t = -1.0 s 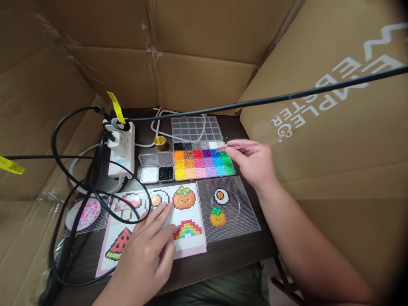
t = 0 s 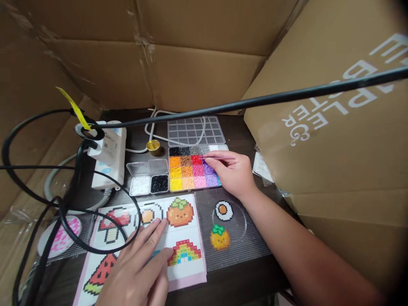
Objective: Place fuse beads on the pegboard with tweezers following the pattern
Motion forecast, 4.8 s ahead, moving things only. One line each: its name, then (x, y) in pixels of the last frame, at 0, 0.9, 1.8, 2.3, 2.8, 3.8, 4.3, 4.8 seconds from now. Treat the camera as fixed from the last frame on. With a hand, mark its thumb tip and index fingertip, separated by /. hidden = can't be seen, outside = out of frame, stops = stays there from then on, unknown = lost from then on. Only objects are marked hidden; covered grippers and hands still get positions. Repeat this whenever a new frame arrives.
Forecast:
pink tweezers: (218, 158) (217, 158) (274, 181) (240, 191) (233, 191) (232, 190) (272, 192) (268, 196)
right hand: (207, 158)/(205, 156) (206, 158)/(204, 158) (251, 175)/(248, 174) (225, 190)/(223, 190) (220, 190)/(218, 190) (219, 190)/(217, 189) (252, 188)/(249, 186) (252, 191)/(250, 189)

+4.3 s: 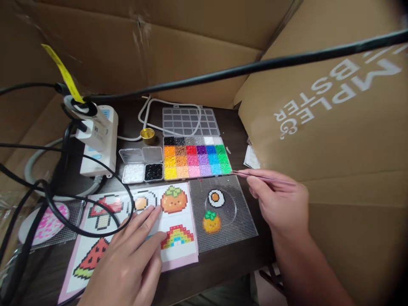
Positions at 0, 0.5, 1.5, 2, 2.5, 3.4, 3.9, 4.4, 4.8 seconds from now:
pink tweezers: (263, 178) (258, 184) (262, 174) (255, 153) (255, 154) (232, 160) (231, 161) (243, 132) (212, 142)
right hand: (245, 175)/(242, 172) (245, 179)/(242, 177) (248, 168)/(246, 168) (242, 150)/(241, 150) (242, 150)/(240, 151) (219, 160)/(219, 158) (218, 162)/(217, 162) (225, 135)/(227, 135) (201, 142)/(201, 143)

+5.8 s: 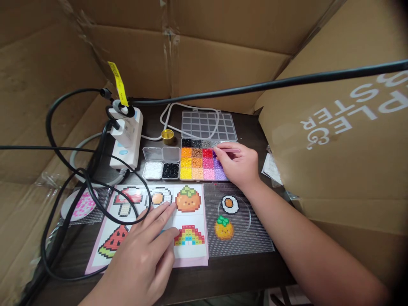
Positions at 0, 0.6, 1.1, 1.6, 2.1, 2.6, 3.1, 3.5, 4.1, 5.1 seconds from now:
pink tweezers: (226, 150) (244, 148) (264, 186) (242, 185) (240, 185) (244, 183) (250, 181) (253, 180) (252, 174) (231, 154)
left hand: (165, 243)/(181, 232) (164, 242)/(179, 234) (166, 241)/(179, 234) (167, 243)/(180, 234) (166, 243)/(179, 234) (167, 241)/(179, 235) (169, 243)/(182, 232) (179, 252)/(188, 232) (179, 255)/(189, 233) (182, 246)/(191, 234)
right hand: (216, 149)/(214, 149) (229, 144)/(230, 145) (245, 181)/(245, 181) (232, 181)/(233, 182) (231, 181)/(232, 181) (232, 180)/(234, 180) (236, 178)/(240, 177) (239, 177)/(242, 175) (241, 170)/(241, 167) (223, 152)/(219, 153)

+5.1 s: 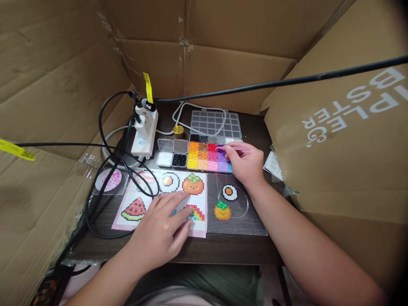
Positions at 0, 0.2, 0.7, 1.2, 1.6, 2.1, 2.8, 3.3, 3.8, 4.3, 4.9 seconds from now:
pink tweezers: (233, 148) (233, 147) (234, 147) (256, 148) (255, 175) (245, 174) (243, 174) (244, 174) (245, 173) (246, 173) (238, 143)
right hand: (226, 146)/(223, 147) (225, 146)/(222, 147) (225, 145)/(223, 146) (243, 144)/(241, 145) (243, 172)/(241, 172) (236, 171)/(232, 171) (234, 172)/(232, 172) (235, 171)/(233, 172) (237, 170)/(236, 171) (238, 169)/(236, 170) (227, 141)/(227, 142)

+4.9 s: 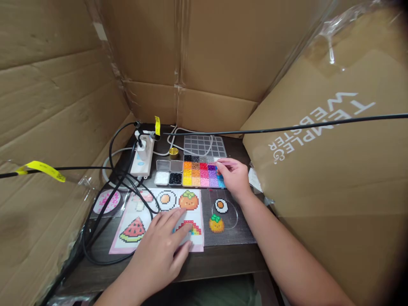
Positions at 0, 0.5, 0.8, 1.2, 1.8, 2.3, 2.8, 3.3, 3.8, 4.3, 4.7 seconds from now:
pink tweezers: (224, 162) (218, 164) (218, 164) (218, 164) (218, 164) (218, 164) (227, 165) (240, 181) (237, 186) (231, 187) (230, 186)
right hand: (216, 161)/(216, 162) (211, 162)/(211, 165) (211, 163)/(211, 165) (210, 163)/(210, 164) (211, 163)/(210, 165) (211, 162)/(210, 164) (219, 162)/(218, 163) (233, 180)/(234, 180) (229, 183)/(228, 183) (226, 184)/(224, 185) (225, 185)/(223, 186)

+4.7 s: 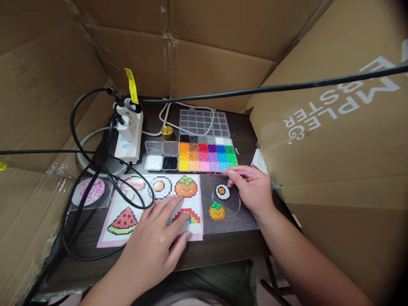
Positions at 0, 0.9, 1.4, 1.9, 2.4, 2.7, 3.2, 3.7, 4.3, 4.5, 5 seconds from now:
pink tweezers: (235, 172) (242, 170) (242, 169) (242, 169) (242, 168) (241, 170) (236, 171) stops

